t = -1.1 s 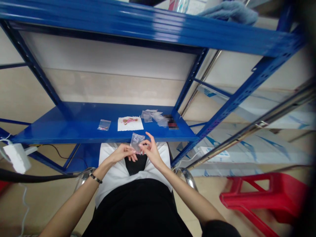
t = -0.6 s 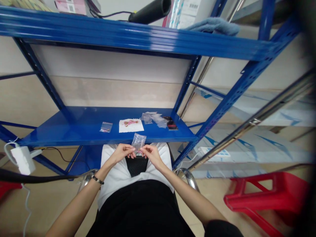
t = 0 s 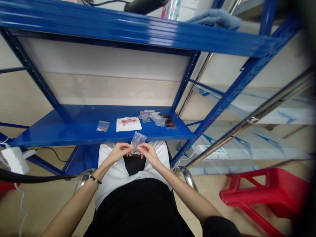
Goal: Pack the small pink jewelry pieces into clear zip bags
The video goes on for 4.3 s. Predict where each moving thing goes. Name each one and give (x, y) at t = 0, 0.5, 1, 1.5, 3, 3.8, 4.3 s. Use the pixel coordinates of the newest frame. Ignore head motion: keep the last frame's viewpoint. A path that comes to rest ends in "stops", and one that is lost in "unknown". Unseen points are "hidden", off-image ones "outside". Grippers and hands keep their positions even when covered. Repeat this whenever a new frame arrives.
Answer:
small clear zip bag with pink jewelry: (138, 142) (139, 139) (140, 140) (139, 143) (133, 149) (135, 151) (136, 152)

